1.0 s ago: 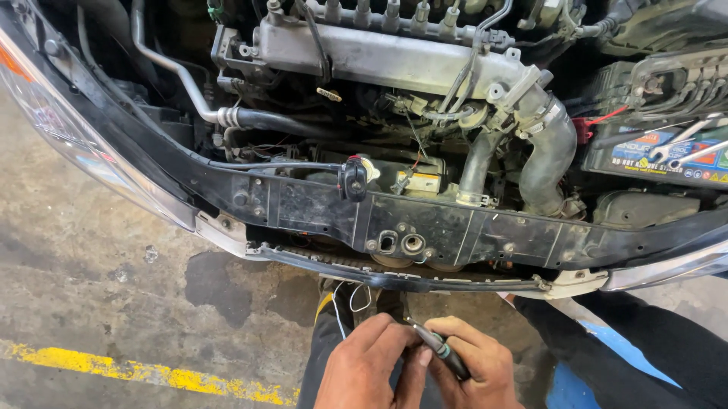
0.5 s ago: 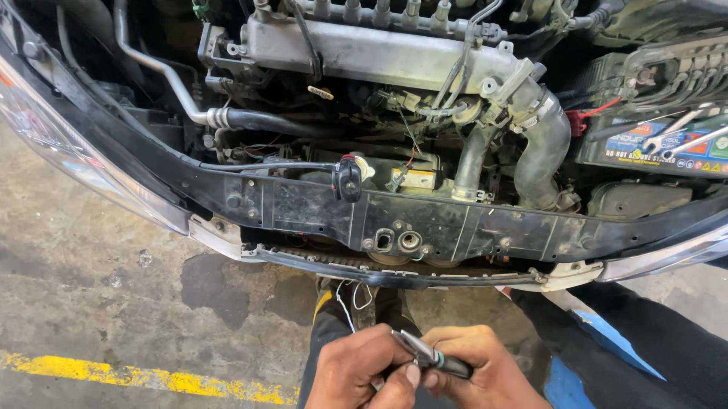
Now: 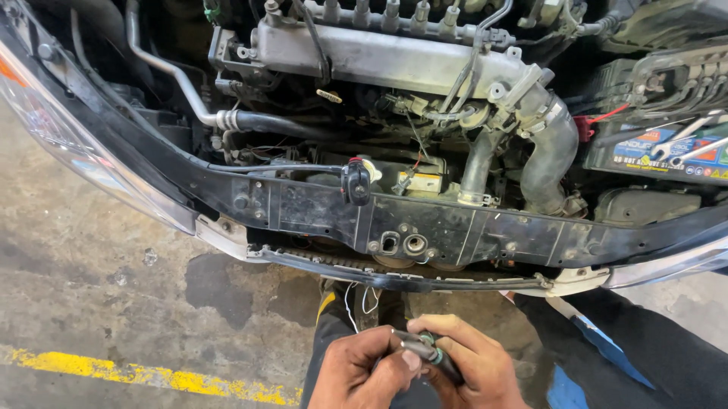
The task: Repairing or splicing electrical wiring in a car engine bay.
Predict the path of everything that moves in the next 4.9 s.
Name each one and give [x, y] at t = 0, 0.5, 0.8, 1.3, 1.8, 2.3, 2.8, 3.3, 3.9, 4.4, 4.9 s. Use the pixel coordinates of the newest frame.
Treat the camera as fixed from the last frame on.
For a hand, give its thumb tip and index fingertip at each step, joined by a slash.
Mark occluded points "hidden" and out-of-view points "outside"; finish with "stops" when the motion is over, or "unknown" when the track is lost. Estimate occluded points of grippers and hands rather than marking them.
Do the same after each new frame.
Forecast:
needle-nose pliers with black and teal handles: [428, 351] [420, 337] [433, 337] [422, 339] [438, 360] [411, 374] [388, 358] [417, 373] [390, 358] [465, 282] [512, 333]
thin white electrical wire: [356, 308] [367, 301] [372, 303] [367, 303] [374, 314] [355, 320] [348, 315] [349, 322] [303, 317] [354, 296] [377, 295]
left hand: [406, 361]/[410, 371] [393, 340]/[397, 356] [395, 349]/[398, 368] [396, 339]/[403, 350] [384, 372]/[381, 388] [386, 373]/[396, 383] [372, 351]/[382, 365] [352, 387]/[357, 401] [382, 345]/[375, 343] [432, 268]/[433, 288] [442, 317]/[446, 337]
right hand: [410, 369]/[420, 345] [403, 360]/[409, 348] [420, 348]/[418, 329] [410, 346]/[417, 331] [424, 356]/[425, 341] [405, 380]/[413, 360] [381, 369]/[393, 361] [422, 345]/[419, 326] [401, 353]/[404, 337] [444, 279]/[440, 295] [468, 313]/[470, 303]

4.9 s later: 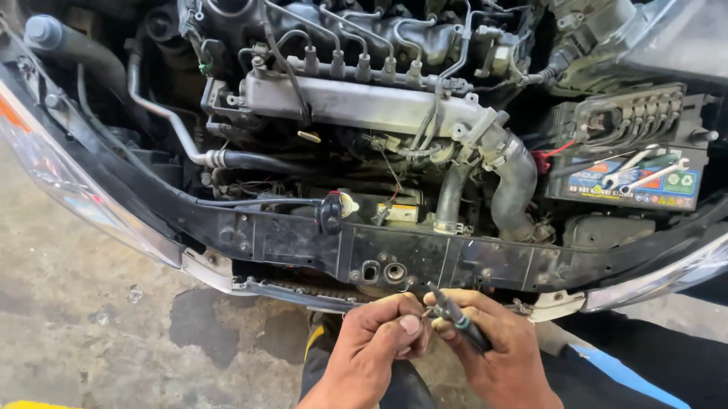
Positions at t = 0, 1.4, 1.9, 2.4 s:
needle-nose pliers with black and teal handles: [458, 319] [667, 170] [676, 189] [685, 211]
thin white electrical wire: [355, 302] hidden hidden [526, 295]
left hand: [412, 319]/[417, 339] [387, 306]/[393, 309] outside [374, 274]/[387, 267]
right hand: [440, 320]/[442, 311] [590, 172]/[607, 182] unknown

